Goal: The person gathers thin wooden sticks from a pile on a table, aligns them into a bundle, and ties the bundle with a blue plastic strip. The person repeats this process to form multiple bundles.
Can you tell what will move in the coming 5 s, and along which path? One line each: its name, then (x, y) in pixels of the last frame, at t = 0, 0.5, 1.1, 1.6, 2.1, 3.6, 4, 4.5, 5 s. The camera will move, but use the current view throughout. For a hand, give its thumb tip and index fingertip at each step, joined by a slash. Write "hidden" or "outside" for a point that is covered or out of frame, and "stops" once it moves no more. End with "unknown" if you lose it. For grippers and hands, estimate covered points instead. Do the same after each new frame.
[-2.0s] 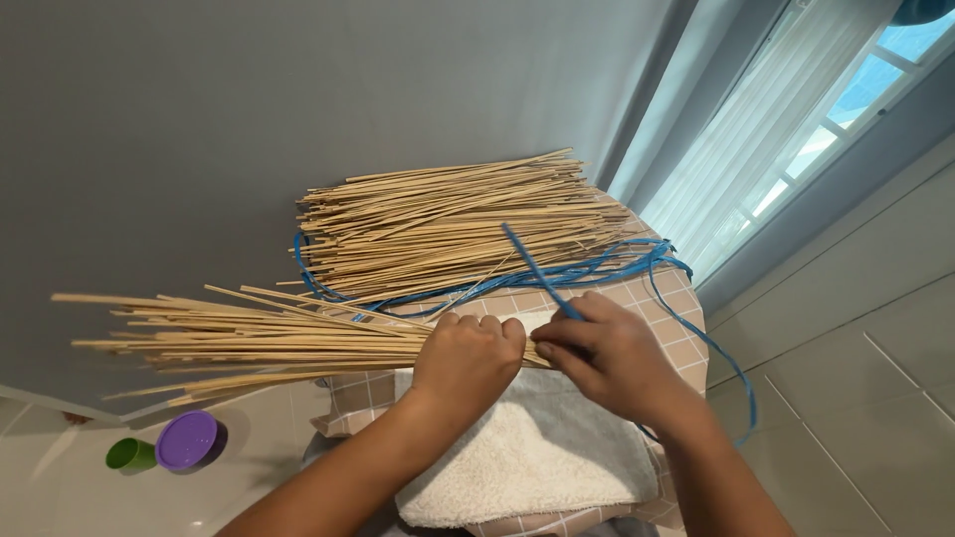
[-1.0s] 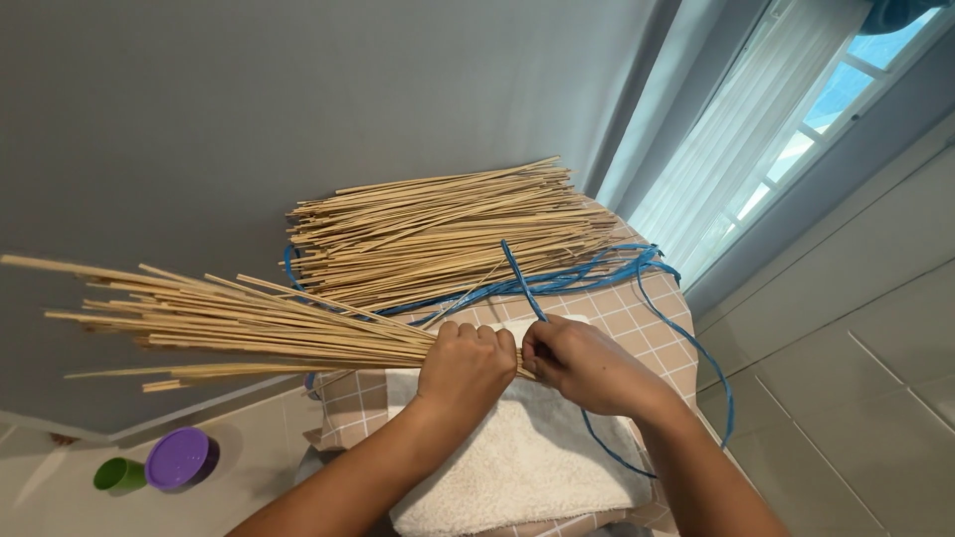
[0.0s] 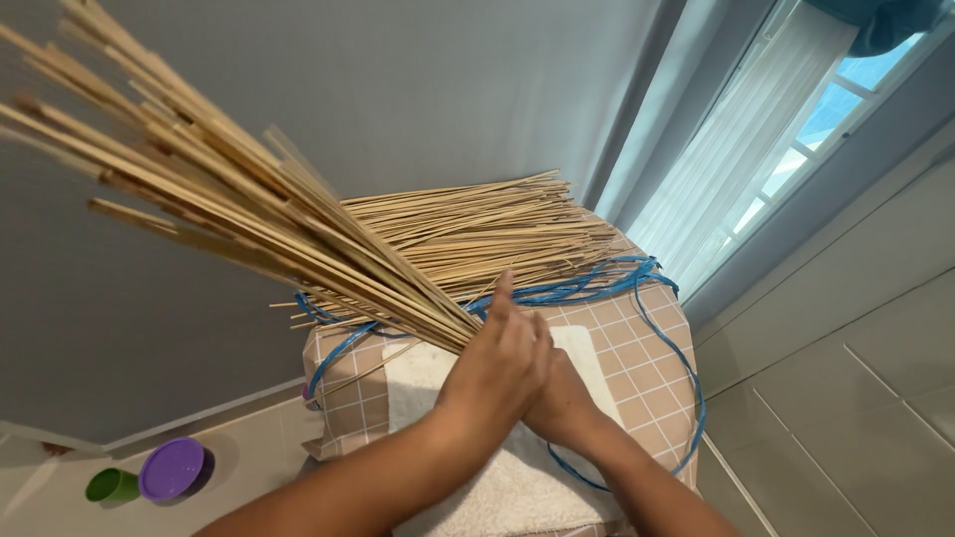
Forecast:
bundle of thin wooden sticks: (351, 265) (421, 211) (506, 211) (525, 216) (515, 235) (459, 220) (460, 220) (481, 229) (524, 238)
blue plastic strip: (597, 485) (561, 476) (559, 419) (545, 423) (541, 422) (521, 341) (512, 355) (519, 355) (534, 408)
left hand: (523, 384)/(540, 326) (526, 298)/(510, 289) (539, 320)/(533, 307) (539, 322)/(534, 315) (531, 336)/(532, 330) (510, 320)/(501, 325) (509, 319)/(499, 323) (510, 327)/(514, 321) (521, 345)/(515, 349)
right hand: (517, 373)/(517, 378) (498, 368)/(511, 376) (581, 324)/(564, 313) (538, 343)/(535, 316) (515, 337)/(526, 315) (497, 377)/(509, 381) (501, 393)/(511, 398) (508, 390)/(506, 391) (509, 343)/(524, 299)

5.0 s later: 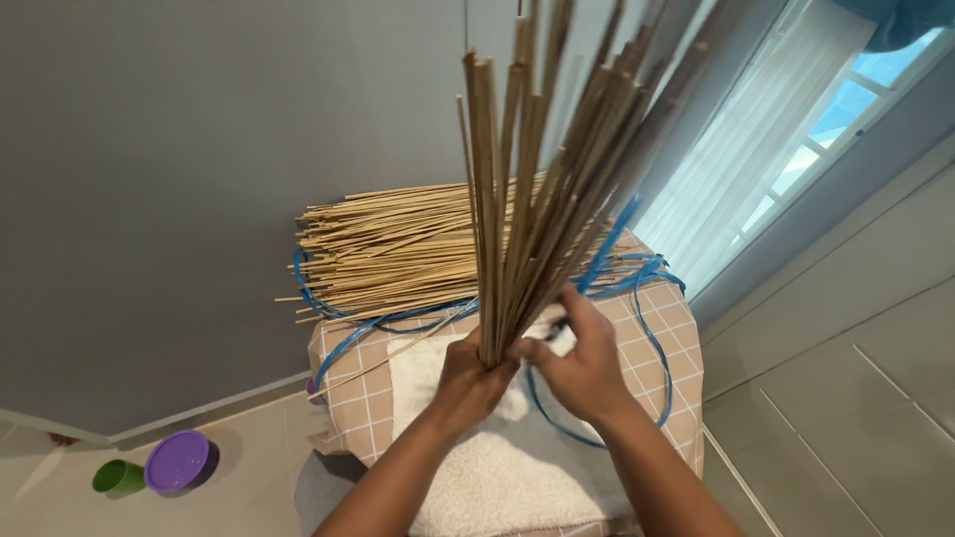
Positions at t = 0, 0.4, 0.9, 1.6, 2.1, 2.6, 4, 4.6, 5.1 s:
bundle of thin wooden sticks: (530, 231) (552, 200) (550, 180) (542, 170) (360, 208) (366, 229) (386, 350) (400, 375) (407, 373)
blue plastic strip: (537, 403) (539, 415) (552, 415) (529, 398) (569, 308) (575, 441) (562, 298) (534, 315) (562, 402)
left hand: (526, 340)/(519, 343) (519, 333)/(518, 328) (526, 331)/(531, 323) (529, 332)/(541, 322) (498, 285)/(514, 281) (512, 297)/(512, 268) (496, 348)/(489, 330) (512, 371)/(515, 309) (527, 363)/(521, 308)
right hand: (514, 338)/(530, 293) (465, 331)/(478, 273) (466, 306)/(464, 299) (555, 276)/(526, 257) (513, 363)/(514, 317) (480, 371)/(498, 355) (566, 328)/(572, 266) (538, 334)/(539, 315) (535, 342)/(547, 313)

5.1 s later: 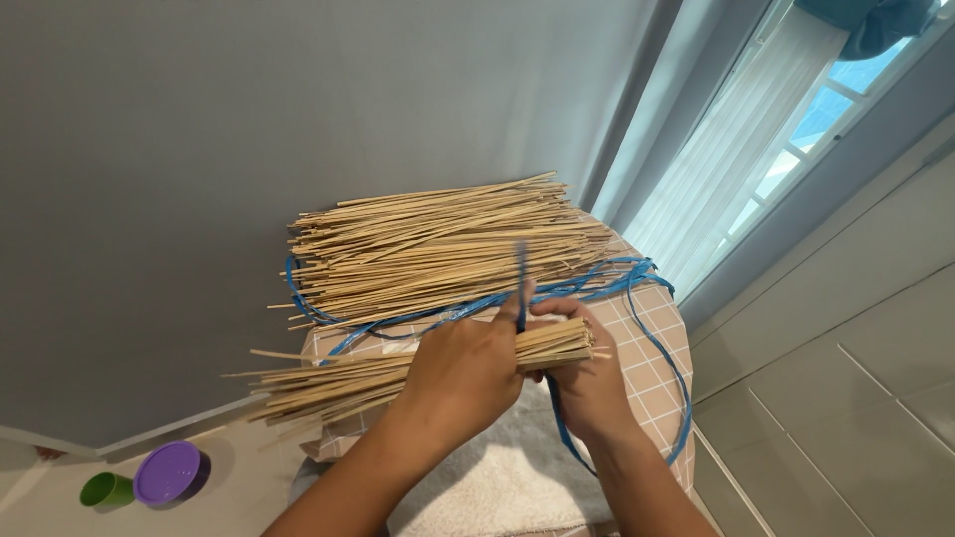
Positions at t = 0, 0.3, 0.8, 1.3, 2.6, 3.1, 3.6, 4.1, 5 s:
bundle of thin wooden sticks: (403, 373) (385, 359) (396, 371) (379, 360) (349, 362) (368, 365) (368, 374) (388, 366) (384, 353)
blue plastic strip: (555, 400) (547, 406) (559, 389) (524, 349) (554, 331) (548, 330) (545, 339) (565, 368) (529, 310)
left hand: (520, 361)/(514, 308) (498, 344)/(504, 323) (504, 346)/(513, 275) (484, 337)/(489, 322) (506, 344)/(505, 342) (506, 349)/(509, 338) (507, 348)/(509, 330) (522, 352)/(527, 367) (510, 327)/(496, 317)
right hand: (528, 341)/(540, 313) (530, 353)/(540, 321) (530, 343)/(536, 325) (522, 365)/(518, 349) (556, 349)/(550, 349) (554, 347)/(544, 345) (554, 337)/(552, 344) (559, 349)/(557, 344) (561, 340)/(552, 333)

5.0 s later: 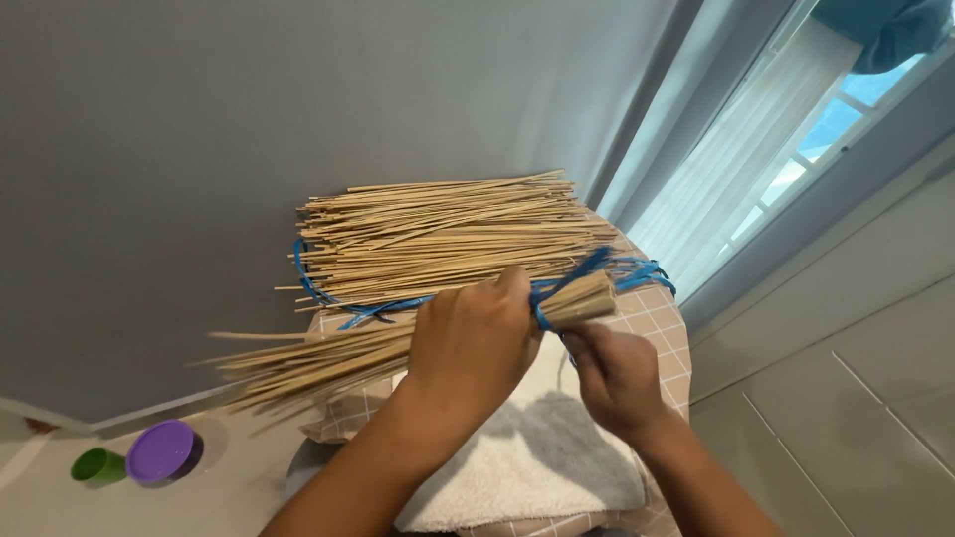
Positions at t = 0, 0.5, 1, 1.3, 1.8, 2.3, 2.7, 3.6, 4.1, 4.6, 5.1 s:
bundle of thin wooden sticks: (395, 348) (348, 338) (381, 344) (400, 346) (339, 324) (331, 341) (344, 336) (333, 326) (350, 327) (327, 342) (382, 352)
blue plastic strip: (540, 310) (561, 340) (590, 397) (573, 363) (542, 330) (552, 382) (565, 387) (561, 380) (533, 317) (551, 387) (537, 354)
left hand: (523, 327)/(509, 316) (510, 326)/(516, 335) (558, 354)/(546, 386) (534, 328)/(535, 350) (489, 310)/(498, 327) (523, 360)/(515, 370) (531, 335)/(517, 379) (516, 363)/(512, 374) (496, 303)/(496, 312) (509, 362)/(506, 374) (507, 342)/(504, 347)
right hand: (570, 342)/(560, 334) (596, 355)/(593, 356) (596, 368)/(594, 380) (579, 367)/(574, 387) (572, 365)/(582, 375) (596, 389)/(587, 392) (569, 350)/(574, 365) (582, 355)/(591, 359) (539, 349)/(538, 367) (567, 367)/(578, 373) (553, 372)/(547, 382)

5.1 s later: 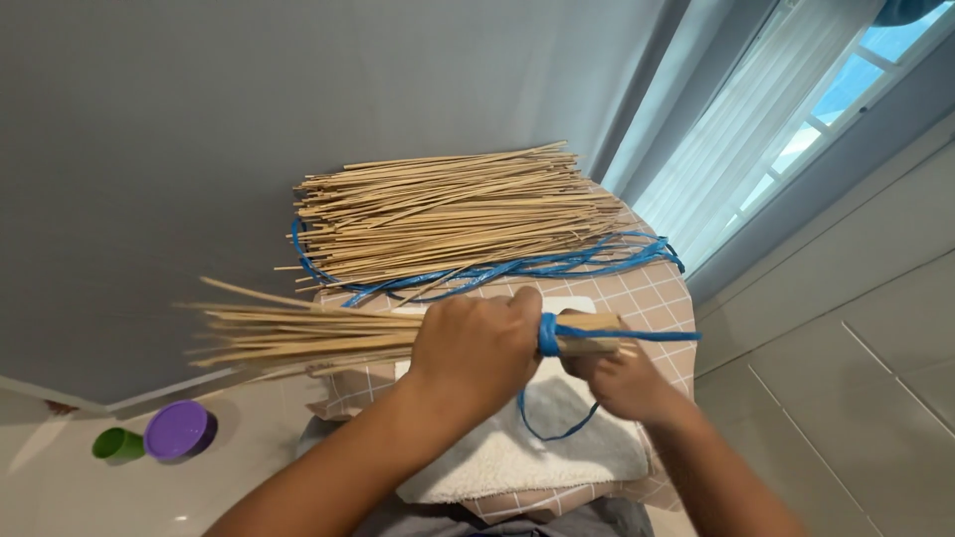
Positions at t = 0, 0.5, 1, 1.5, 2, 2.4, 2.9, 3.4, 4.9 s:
bundle of thin wooden sticks: (388, 336) (337, 319) (336, 312) (349, 332) (365, 295) (503, 308) (513, 305) (468, 342) (385, 362)
blue plastic strip: (548, 334) (541, 328) (553, 319) (559, 291) (580, 272) (595, 272) (578, 272) (558, 280) (554, 284)
left hand: (517, 323)/(513, 329) (503, 319)/(505, 322) (536, 321)/(514, 305) (530, 306)/(537, 258) (535, 277)/(584, 234) (564, 304)/(601, 247) (573, 295)/(593, 228) (559, 309)/(568, 264) (525, 312)/(530, 269)
right hand: (565, 353)/(557, 362) (541, 362)/(552, 366) (550, 347)/(562, 359) (562, 313)/(555, 328) (574, 288)/(563, 316) (587, 277)/(574, 317) (587, 284)/(570, 315) (571, 296)/(559, 322) (568, 325)/(564, 323)

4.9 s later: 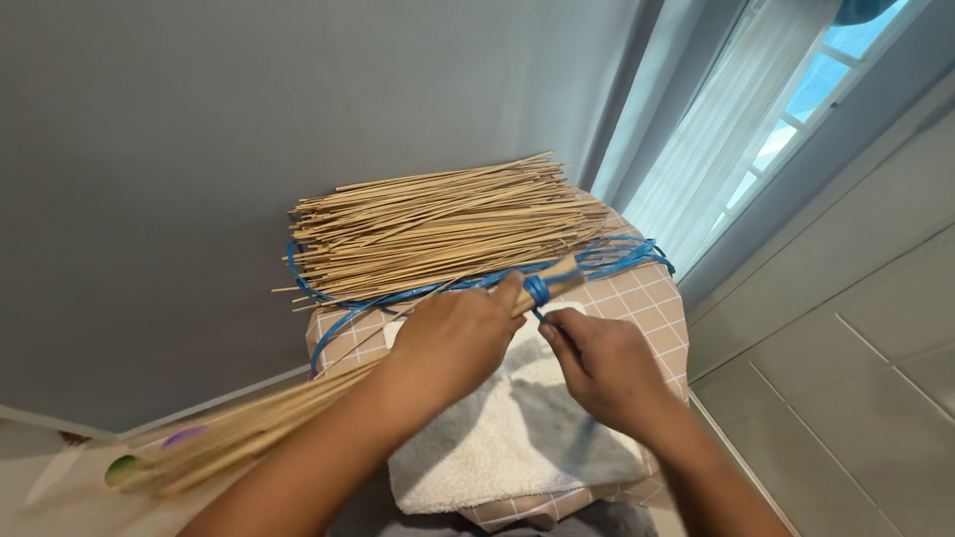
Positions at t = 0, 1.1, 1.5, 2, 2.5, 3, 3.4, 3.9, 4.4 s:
bundle of thin wooden sticks: (373, 376) (306, 386) (368, 328) (348, 394) (356, 360) (390, 333) stops
blue plastic strip: (536, 291) (487, 301) (554, 417) (523, 315) (534, 353) (539, 368) (528, 359) (537, 354) (538, 346)
left hand: (507, 320)/(512, 278) (431, 320)/(442, 314) (498, 377)/(504, 384) (535, 348)/(480, 319) (528, 374)/(499, 345) (533, 372)/(545, 353) (530, 368)/(540, 356) stops
right hand: (550, 331)/(547, 329) (535, 368)/(552, 373) (557, 358)/(556, 364) (561, 358)/(565, 358) (559, 368)/(568, 365) (552, 383)/(549, 375) (549, 372)/(542, 366) (553, 355)/(556, 348) (543, 341)/(547, 330)

